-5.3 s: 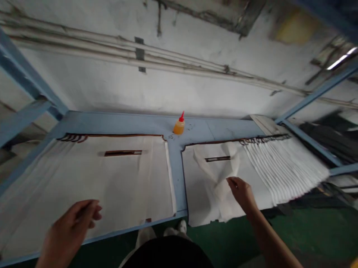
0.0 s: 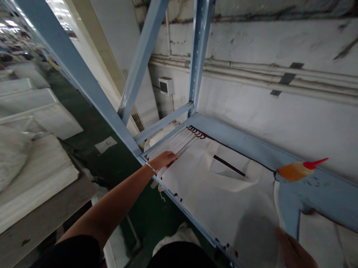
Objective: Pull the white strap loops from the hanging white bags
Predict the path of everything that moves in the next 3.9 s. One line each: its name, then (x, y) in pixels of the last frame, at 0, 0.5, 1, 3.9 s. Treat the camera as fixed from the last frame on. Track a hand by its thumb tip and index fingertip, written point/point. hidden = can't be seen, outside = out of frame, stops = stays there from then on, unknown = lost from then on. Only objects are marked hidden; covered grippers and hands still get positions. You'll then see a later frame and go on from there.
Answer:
white bag with strap loops: (224, 197) (220, 196) (214, 189) hidden
white bag with strap loops: (330, 244) (330, 244) (330, 244) (225, 200)
left hand: (180, 158)/(177, 162) (166, 171)/(165, 176) (168, 169)/(164, 170) (171, 175)/(169, 180)

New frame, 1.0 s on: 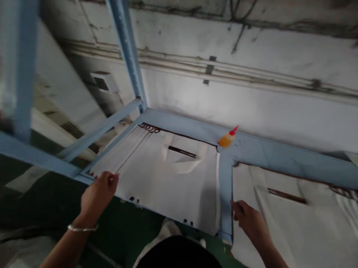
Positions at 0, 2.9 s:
white bag with strap loops: (291, 223) (182, 182)
left hand: (117, 176)/(113, 180) (124, 182)/(123, 188)
right hand: (231, 202)/(234, 213) (227, 206)/(225, 207)

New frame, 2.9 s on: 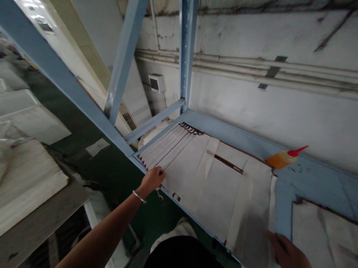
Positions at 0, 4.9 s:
left hand: (165, 173)/(164, 177) (317, 195)/(305, 173)

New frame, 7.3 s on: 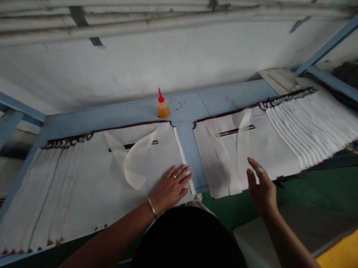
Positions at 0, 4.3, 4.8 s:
white bag with strap loops: (238, 153) (112, 205) (136, 192)
left hand: (188, 190)/(192, 176) (46, 238)/(51, 228) (66, 223)/(68, 221)

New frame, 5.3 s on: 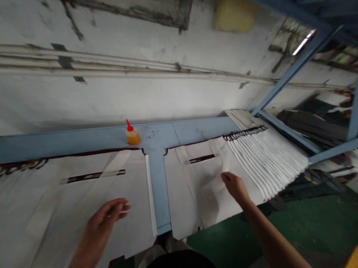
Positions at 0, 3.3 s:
white bag with strap loops: (206, 185) (86, 217)
left hand: (121, 206)/(121, 203) (123, 214)/(127, 212)
right hand: (222, 175)/(221, 179) (240, 174)/(241, 175)

